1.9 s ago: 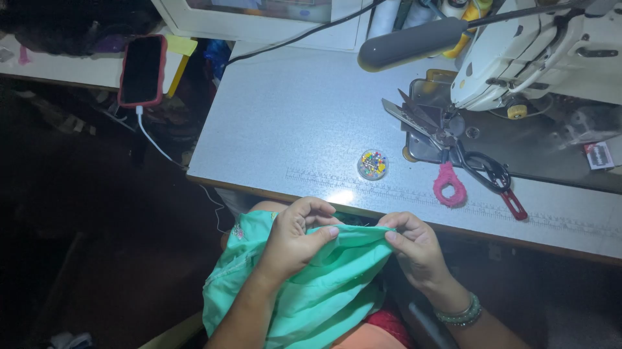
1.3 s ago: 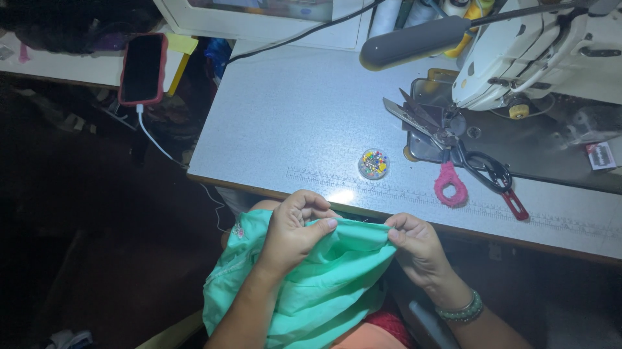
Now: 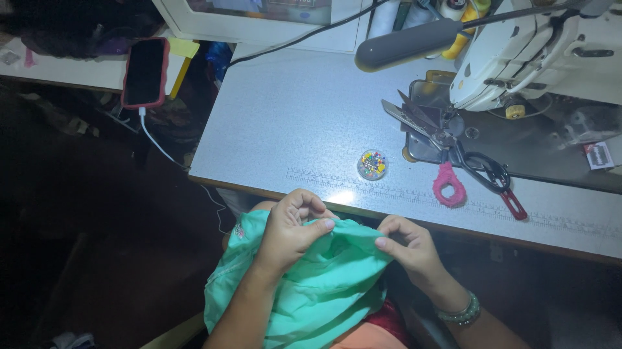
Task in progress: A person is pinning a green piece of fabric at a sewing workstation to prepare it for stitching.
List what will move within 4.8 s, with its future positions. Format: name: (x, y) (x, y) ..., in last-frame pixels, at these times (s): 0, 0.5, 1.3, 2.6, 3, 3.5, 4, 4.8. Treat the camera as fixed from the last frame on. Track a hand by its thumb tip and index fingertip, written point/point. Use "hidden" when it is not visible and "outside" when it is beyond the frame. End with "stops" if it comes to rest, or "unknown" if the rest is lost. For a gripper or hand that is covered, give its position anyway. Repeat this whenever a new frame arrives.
green fabric garment: (304, 281) (306, 282) (306, 283) (304, 282) (297, 277) (293, 275) (292, 275) (306, 272)
left hand: (334, 223)/(323, 211) (335, 221)/(323, 213) (338, 219)/(322, 209) (338, 215)/(321, 206) (357, 233)/(346, 230) (364, 250)/(362, 236) (359, 248)/(356, 234) (350, 235)/(342, 221)
right hand: (376, 241)/(380, 244) (379, 240)/(381, 241) (381, 239)/(384, 237) (378, 241)/(374, 230) (381, 255)/(372, 225) (376, 246)/(374, 250) (374, 246)/(375, 251) (395, 172)/(392, 161)

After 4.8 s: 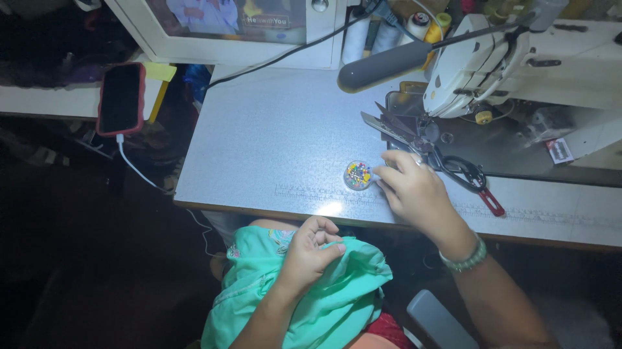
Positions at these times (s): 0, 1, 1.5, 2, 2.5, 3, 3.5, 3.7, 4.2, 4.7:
green fabric garment: (303, 289) (302, 287) (304, 287) (303, 288) (302, 290) (294, 294) (290, 297) stops
left hand: (344, 246)/(335, 234) (337, 241)/(326, 229) (338, 241)/(327, 229) (337, 241)/(326, 229) (336, 241)/(325, 230) (333, 246)/(325, 239) (339, 256)/(330, 249) (339, 259)/(332, 250) (337, 260)/(338, 253) (337, 255)/(326, 246)
right hand: (381, 182)/(377, 171) (366, 172)/(373, 169) (371, 167)/(367, 165) (365, 166)/(367, 169) (381, 162)/(384, 158) (368, 268)/(364, 274) (365, 270)/(363, 270) (363, 272)/(361, 269) (355, 270)/(355, 272) (353, 272)/(354, 273)

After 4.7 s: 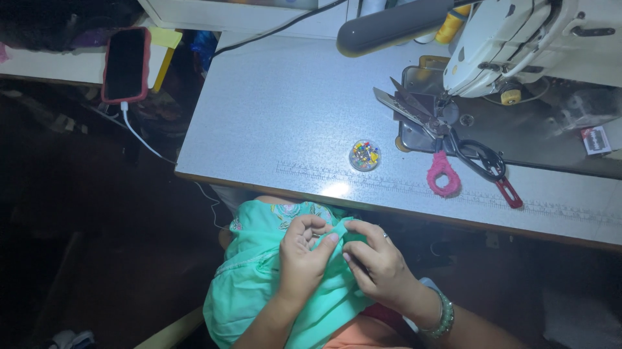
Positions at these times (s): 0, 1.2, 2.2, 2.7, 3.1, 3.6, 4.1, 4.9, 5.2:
green fabric garment: (280, 273) (282, 272) (302, 277) (296, 274) (298, 275) (298, 269) (287, 276) stops
pink-headed sewing pin: (343, 252) hidden hidden hidden hidden hidden hidden (333, 230) (333, 230)
left hand: (334, 235)/(324, 225) (338, 248)/(337, 229) (281, 274)/(287, 274) (250, 290)/(256, 291) (253, 275)/(266, 267) (231, 289)/(241, 284) (250, 270)/(252, 253) (289, 248)/(282, 223) (285, 248)/(282, 217)
right hand: (348, 253)/(350, 255) (351, 257)/(350, 221) (374, 233)/(371, 232) (394, 235)/(390, 233) (374, 228)/(372, 227) (359, 236)/(356, 234) (329, 237)/(326, 229) (340, 219)/(337, 218) (340, 221)/(337, 219)

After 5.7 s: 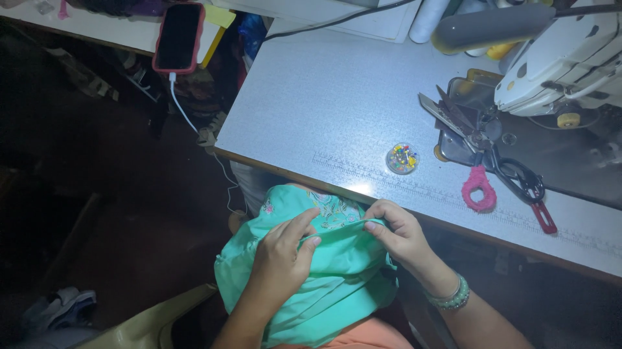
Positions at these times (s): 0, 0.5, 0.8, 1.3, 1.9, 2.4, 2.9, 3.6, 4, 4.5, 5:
yellow-headed sewing pin: hidden hidden hidden hidden hidden hidden hidden (318, 225) (313, 231) (311, 235) (308, 243)
left hand: (315, 239)/(318, 212) (316, 239)/(316, 214) (315, 238)/(315, 214) (313, 235)/(312, 214) (312, 234)/(309, 218) (302, 231)/(300, 216) (297, 232)/(295, 216) (288, 238)/(284, 223) (287, 244)/(281, 227) stops
right hand: (367, 222)/(365, 226) (369, 220)/(368, 223) (370, 219)/(370, 223) (371, 216)/(370, 220) (408, 179)/(406, 172) (398, 162)/(402, 164) (424, 149)/(424, 155) (329, 222)/(329, 230) (318, 239)/(321, 245) (313, 240)/(318, 249) (309, 246)/(312, 251)

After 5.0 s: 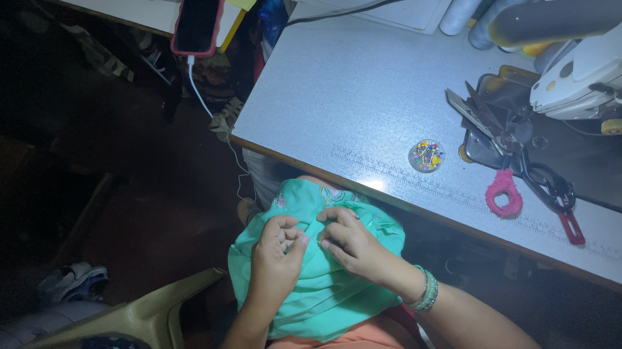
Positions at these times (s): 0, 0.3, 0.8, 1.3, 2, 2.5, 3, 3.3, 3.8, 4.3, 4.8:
yellow-headed sewing pin: (322, 238) (320, 243) (318, 243) hidden hidden hidden hidden (336, 237) stops
left hand: (304, 237)/(297, 224) (300, 235)/(295, 224) (309, 238)/(302, 227) (312, 255)/(315, 226) (314, 258)/(310, 251) (310, 259)/(301, 267) (303, 257)/(297, 237) (300, 252)/(303, 249) (296, 240)/(294, 228) stops
right hand: (323, 242)/(325, 247) (327, 247)/(325, 250) (325, 243)/(324, 246) (344, 244)/(342, 240) (373, 229)/(371, 225) (371, 228)/(370, 223) (367, 229)/(367, 225) (367, 225)/(365, 224) (365, 206)/(354, 207) (433, 163)/(431, 152) (434, 141)/(436, 148)

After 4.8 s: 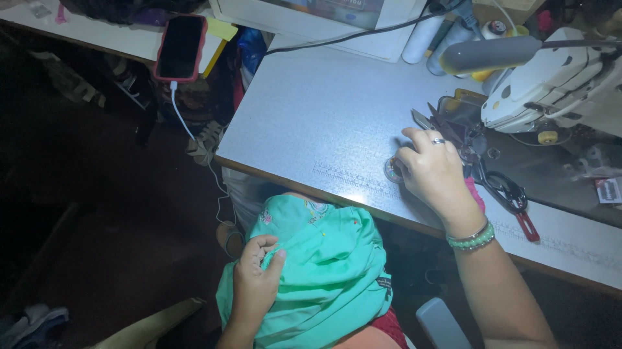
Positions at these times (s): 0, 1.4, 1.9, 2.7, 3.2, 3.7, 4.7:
green fabric garment: (309, 271) (301, 273) (301, 273) (300, 275) (311, 275) (308, 263) (406, 234)
left hand: (281, 253)/(277, 242) (277, 258)/(268, 245) (275, 260)/(266, 247) (280, 261)/(271, 249) (260, 266)/(249, 250) (307, 295)/(292, 272) unknown
right hand: (405, 154)/(408, 161) (298, 262)/(298, 261) (293, 273)/(297, 272) (291, 267)/(296, 264) (318, 341)/(305, 324) outside/(294, 294) (321, 287)/(310, 241)

